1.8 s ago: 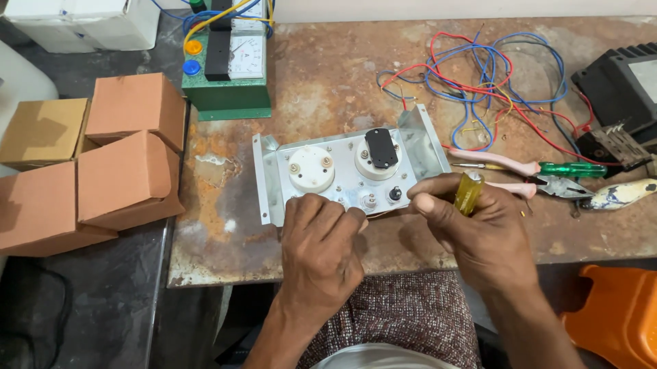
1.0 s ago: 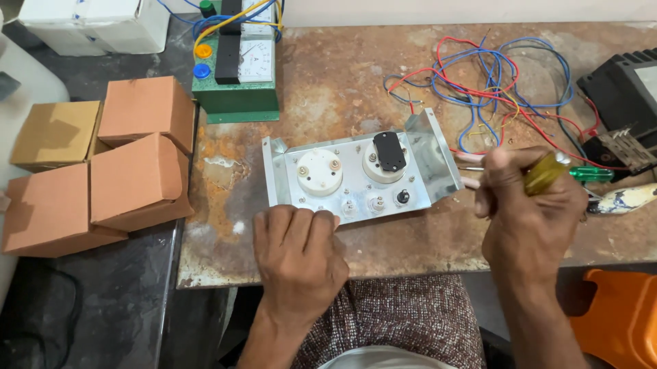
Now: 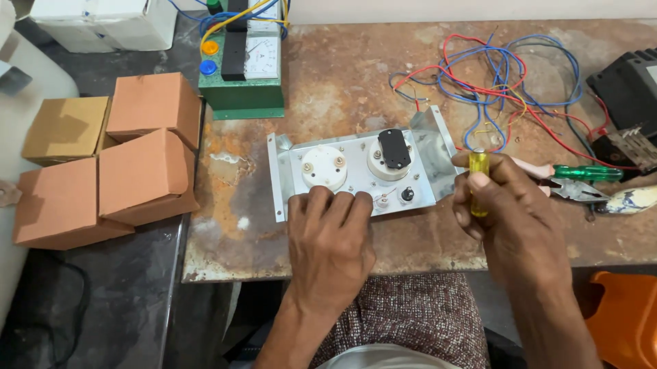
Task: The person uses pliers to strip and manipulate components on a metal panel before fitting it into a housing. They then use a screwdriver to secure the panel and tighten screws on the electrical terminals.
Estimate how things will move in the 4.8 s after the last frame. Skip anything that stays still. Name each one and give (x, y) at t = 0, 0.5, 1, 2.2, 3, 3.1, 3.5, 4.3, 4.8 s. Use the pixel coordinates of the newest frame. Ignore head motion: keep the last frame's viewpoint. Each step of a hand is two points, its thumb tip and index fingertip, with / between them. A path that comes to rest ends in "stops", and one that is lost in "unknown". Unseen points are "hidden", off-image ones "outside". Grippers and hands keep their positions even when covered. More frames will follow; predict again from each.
yellow-handled screwdriver: (478, 187) (442, 169) (429, 165) (405, 164) (404, 166) (407, 164) (412, 160) stops
left hand: (353, 216)/(363, 205) (348, 228)/(358, 217) (370, 207)/(362, 194) (374, 202)/(376, 191) (375, 203)/(377, 191) (375, 204)/(377, 191) (378, 203)/(375, 191) stops
right hand: (479, 180)/(461, 165) (433, 170)/(459, 147) (422, 164)/(443, 138) (393, 183)/(392, 133) (392, 183)/(399, 152) (395, 182)/(403, 150) (400, 175)/(409, 143) (401, 174)/(411, 140) (396, 177)/(411, 139)

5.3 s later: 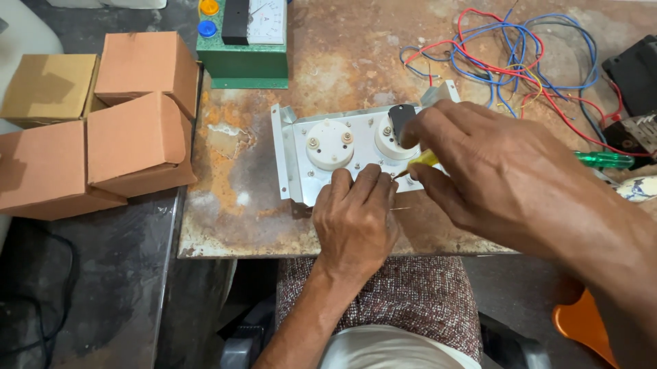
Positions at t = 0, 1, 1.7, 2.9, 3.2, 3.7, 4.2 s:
yellow-handled screwdriver: (427, 158) (432, 153) (432, 155) (431, 151) (428, 155) (424, 153) (401, 149)
left hand: (386, 189)/(386, 178) (360, 194)/(357, 180) (363, 190)/(359, 178) (364, 189)/(358, 177) (363, 190)/(359, 178) (363, 191)/(359, 177) (359, 194)/(357, 173)
right hand: (417, 177)/(431, 141) (424, 165)/(434, 117) (423, 161)/(433, 112) (430, 161)/(445, 96) (422, 166)/(438, 101) (418, 162)/(430, 94) (387, 167)/(379, 103)

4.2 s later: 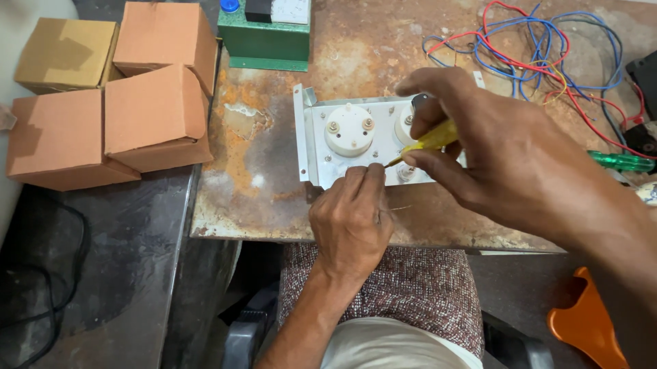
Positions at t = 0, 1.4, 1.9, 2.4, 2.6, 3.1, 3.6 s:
yellow-handled screwdriver: (433, 139) (414, 139) (409, 146) (413, 148) (409, 150) (412, 151) (420, 148)
left hand: (377, 185)/(377, 164) (381, 184)/(376, 169) (381, 181)/(377, 168) (379, 181)/(376, 169) (372, 189)/(376, 169) (370, 186)/(370, 173) (347, 196)/(341, 175)
right hand: (416, 157)/(415, 90) (414, 159)/(440, 126) (413, 167)/(405, 117) (411, 172)/(409, 128) (399, 177)/(420, 126) (411, 170)/(401, 125) (420, 164)/(430, 114)

